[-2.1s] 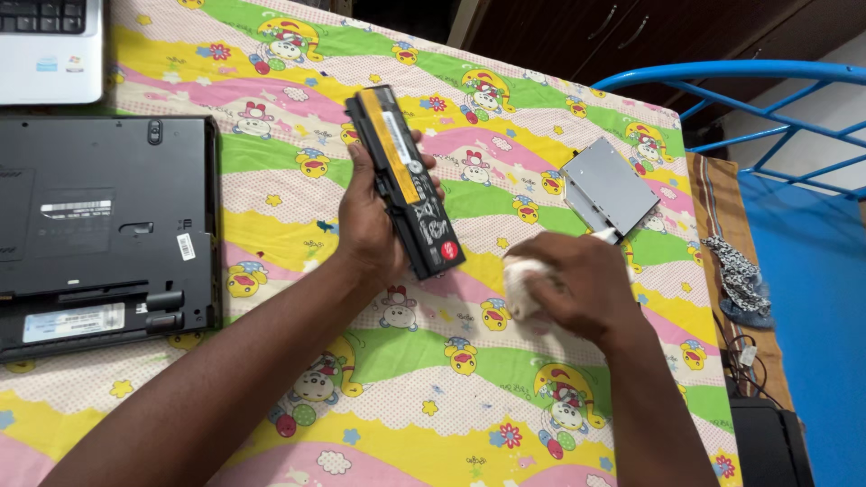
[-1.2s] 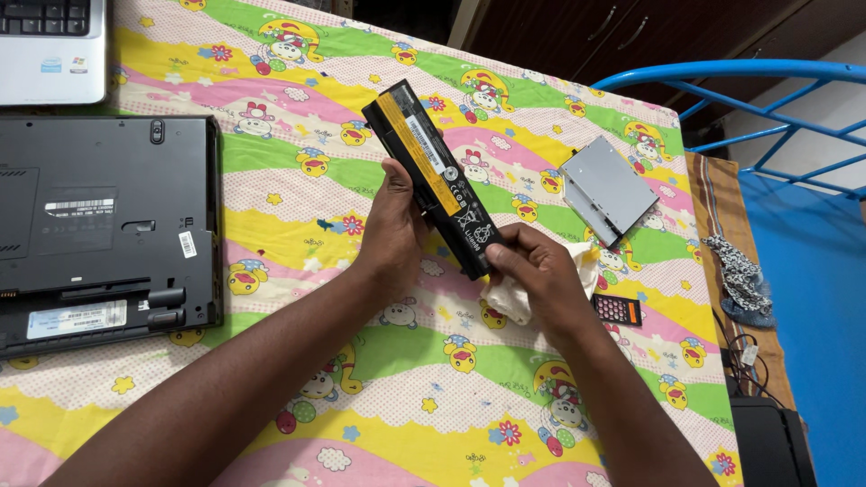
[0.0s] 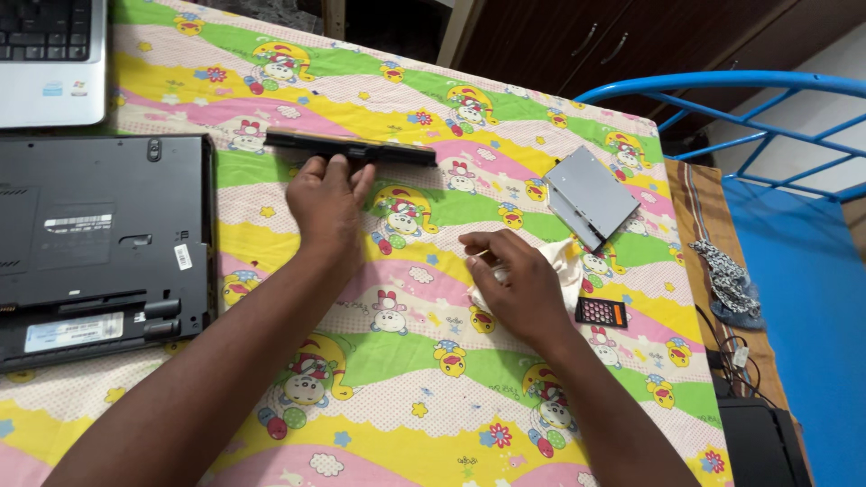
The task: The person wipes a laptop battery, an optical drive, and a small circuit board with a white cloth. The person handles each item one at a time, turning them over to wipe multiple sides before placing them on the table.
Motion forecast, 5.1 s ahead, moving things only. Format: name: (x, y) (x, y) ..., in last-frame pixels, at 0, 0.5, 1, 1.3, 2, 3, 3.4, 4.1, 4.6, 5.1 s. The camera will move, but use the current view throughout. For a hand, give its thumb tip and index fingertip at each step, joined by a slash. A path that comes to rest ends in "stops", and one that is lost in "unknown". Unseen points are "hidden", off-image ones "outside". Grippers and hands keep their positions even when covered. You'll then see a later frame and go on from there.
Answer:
black laptop battery with yellow label: (350, 149) (352, 152) (359, 156) (359, 156) (359, 156) (307, 114) (298, 109) stops
silver optical drive: (591, 196) (591, 196) (600, 198) (615, 198) (493, 287) (463, 311) (459, 285) (423, 211) (411, 202) (394, 192)
white cloth with yellow loop: (555, 271) (555, 271) (555, 271) (555, 271) (555, 271) (555, 271) (555, 271) (543, 305) (531, 303) (503, 296)
left hand: (340, 153)/(340, 170) (375, 185)/(347, 171) (474, 246)/(485, 205) (493, 275)/(509, 242) (437, 212)/(443, 194) (355, 168)/(323, 117) (431, 185)/(459, 198) (343, 160)/(431, 150) (340, 155)/(415, 144) (324, 153)/(391, 134)
right hand: (472, 262)/(466, 243) (598, 196)/(594, 184) (576, 238)/(639, 184) (620, 200)/(683, 175) (523, 247)/(529, 200) (482, 274)/(484, 227) (496, 252)/(507, 217) (572, 228)/(588, 222) (555, 324)/(547, 277) (544, 231)/(576, 188)

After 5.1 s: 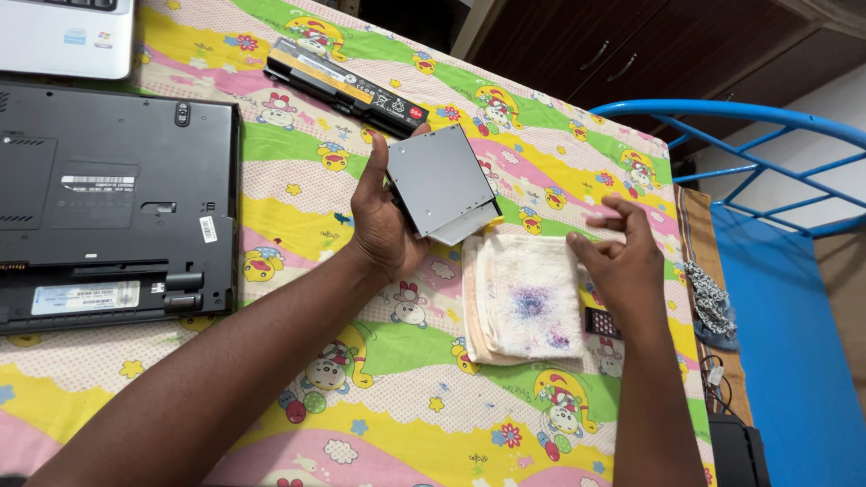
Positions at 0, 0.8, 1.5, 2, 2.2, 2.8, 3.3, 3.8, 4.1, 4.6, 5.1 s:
silver optical drive: (442, 184) (439, 180) (450, 188) (451, 189) (453, 194) (458, 196) (459, 195) (467, 209) (479, 231) (476, 260) (467, 274)
white cloth with yellow loop: (522, 298) (521, 256) (593, 206) (470, 263) (489, 255) (515, 247) (503, 252) (453, 314) (589, 232) (530, 211) (518, 226)
left hand: (374, 137)/(432, 125) (365, 135)/(429, 121) (375, 137)/(447, 131) (421, 196)/(450, 147) (421, 201)/(453, 155) (429, 204)/(461, 154) (428, 202)/(463, 154) (428, 193)/(475, 163) (423, 165)/(494, 178) (447, 181)/(496, 204) (447, 180)/(499, 206)
right hand: (571, 237)/(606, 198) (505, 292)/(517, 259) (592, 230)/(610, 211) (478, 281)/(461, 255) (484, 264)/(486, 242) (508, 252)/(513, 229) (493, 255)/(497, 236) (451, 321)/(451, 298) (573, 226)/(602, 202) (492, 241)/(508, 185) (497, 264)/(501, 199)

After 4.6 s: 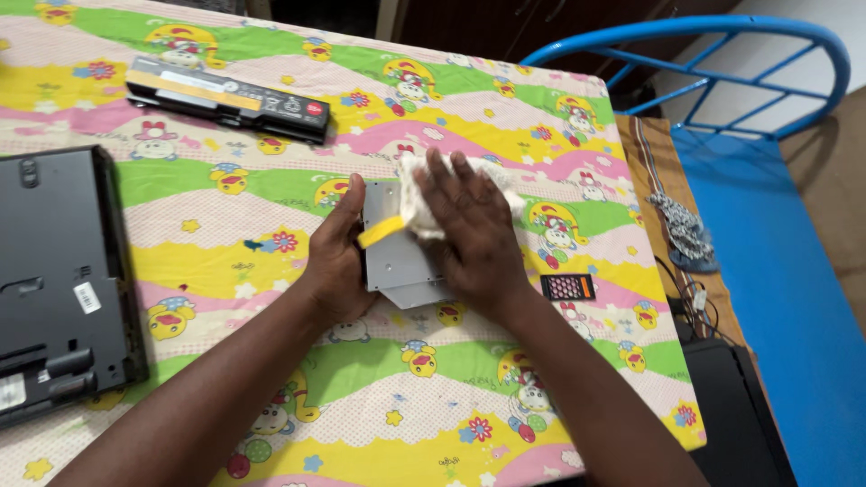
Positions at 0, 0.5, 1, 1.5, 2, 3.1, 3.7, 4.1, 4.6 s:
silver optical drive: (406, 257) (401, 273) (400, 288) (411, 245) (393, 231) (366, 189) (372, 194) (373, 183) (412, 279)
white cloth with yellow loop: (449, 193) (443, 211) (414, 221) (438, 190) (432, 193) (424, 200) (449, 207) (398, 245) (424, 217)
left hand: (351, 181)/(416, 192) (352, 180)/(419, 193) (335, 177)/(423, 191) (375, 199)/(421, 183) (347, 183)/(395, 163) (288, 173)/(359, 135) (282, 172)/(358, 136) (279, 171)/(358, 138) (344, 183)/(433, 201)
right hand: (414, 235)/(413, 173) (425, 257)/(407, 190) (398, 269)/(375, 212) (442, 216)/(437, 155) (447, 223)/(424, 163) (416, 239)/(392, 182) (460, 241)/(417, 218) (402, 293)/(362, 277) (429, 252)/(384, 222)

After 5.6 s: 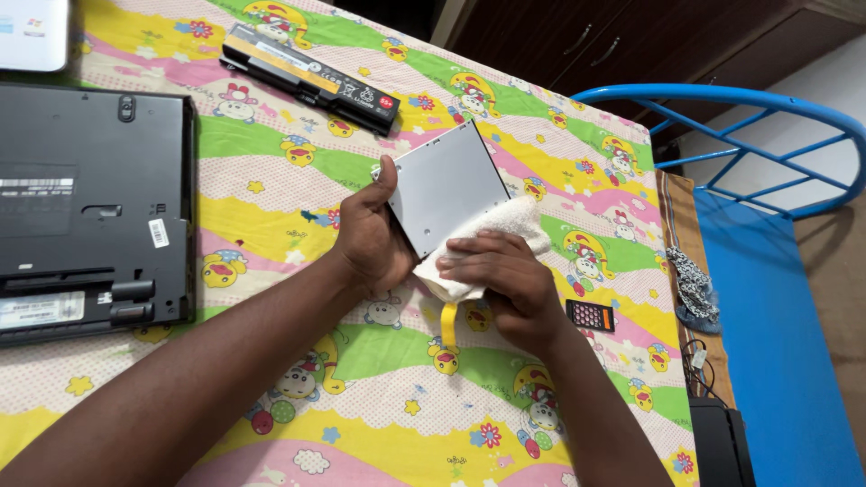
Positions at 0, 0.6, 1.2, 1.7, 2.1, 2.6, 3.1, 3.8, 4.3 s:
silver optical drive: (448, 187) (441, 179) (462, 206) (473, 236) (473, 237) (468, 244) (433, 189) (433, 187) (473, 249)
white cloth with yellow loop: (480, 243) (465, 241) (583, 198) (532, 194) (550, 190) (545, 202) (515, 238) (512, 239) (550, 207)
left hand: (382, 152)/(446, 163) (368, 147)/(443, 158) (406, 163)/(457, 179) (463, 211)/(479, 204) (471, 224)/(481, 212) (464, 231)/(478, 207) (425, 177)/(436, 160) (424, 171)/(436, 157) (468, 230)/(482, 215)
right hand: (487, 288)/(454, 274) (452, 275)/(436, 266) (607, 200)/(611, 188) (503, 234)/(540, 182) (532, 222)/(541, 193) (540, 239)/(544, 206) (538, 246)/(532, 221) (532, 243)/(528, 221) (548, 240)/(551, 209)

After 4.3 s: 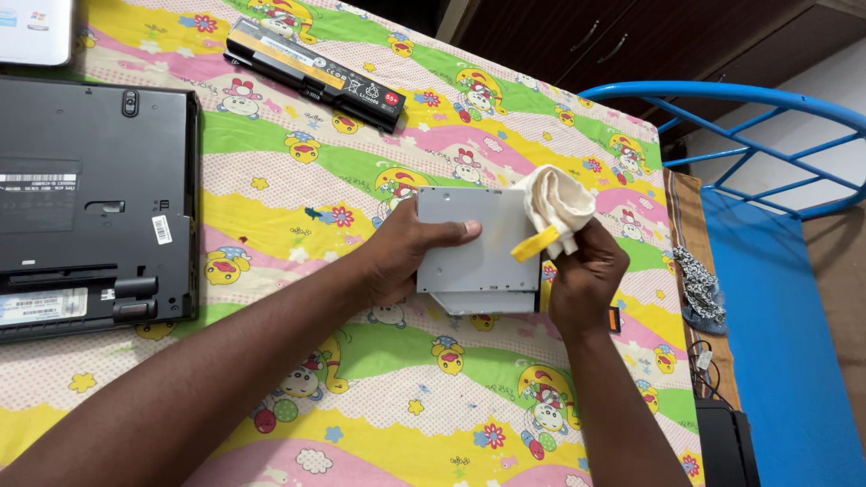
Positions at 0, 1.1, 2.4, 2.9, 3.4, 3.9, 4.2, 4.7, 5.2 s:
silver optical drive: (478, 249) (433, 176) (447, 182) (469, 218) (470, 239) (464, 195) (468, 226) (471, 291) (477, 239)
white cloth with yellow loop: (556, 207) (523, 252) (467, 263) (587, 214) (489, 218) (468, 255) (518, 220) (487, 232) (522, 219)
left hand: (474, 229)/(488, 215) (418, 163)/(430, 152) (413, 161)/(448, 163) (399, 149)/(461, 173) (426, 168)/(492, 198) (396, 151)/(469, 169) (411, 157)/(473, 182) (440, 184)/(493, 206) (423, 168)/(485, 201)
right hand: (553, 240)/(557, 209) (551, 252)/(543, 226) (462, 288)/(451, 267) (592, 212)/(596, 194) (518, 244)/(502, 193) (471, 297)/(452, 279) (537, 234)/(524, 208) (476, 262)/(459, 228) (541, 236)/(530, 204)

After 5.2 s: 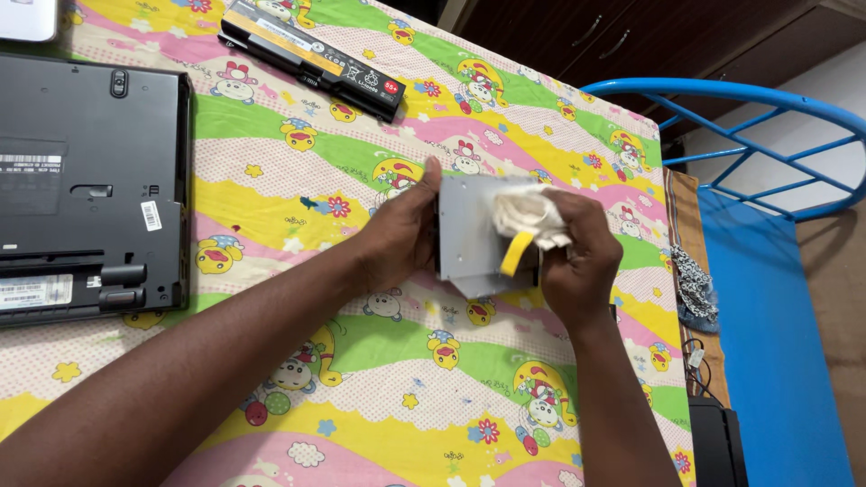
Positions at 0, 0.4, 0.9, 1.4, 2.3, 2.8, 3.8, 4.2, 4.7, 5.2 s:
silver optical drive: (482, 235) (470, 284) (475, 208) (483, 196) (483, 194) (484, 199) (469, 186) (471, 183) (473, 186) (451, 197)
white cloth with yellow loop: (528, 216) (506, 225) (527, 226) (483, 259) (516, 246) (476, 275) (541, 231) (497, 251) (599, 209) (530, 251)
left hand: (430, 161)/(491, 197) (445, 176)/(498, 206) (415, 150)/(480, 181) (416, 152)/(474, 176) (415, 145)/(480, 168) (410, 148)/(475, 172) (391, 139)/(455, 164) (390, 140)/(452, 162) (385, 127)/(453, 157) (426, 152)/(435, 130)
right hand: (546, 234)/(537, 201) (482, 259)/(471, 218) (525, 258)/(513, 229) (470, 303)/(448, 282) (527, 270)/(506, 242) (479, 307)/(446, 282) (540, 246)/(524, 222) (494, 267)/(484, 247) (613, 200)/(628, 183) (532, 248)/(538, 232)

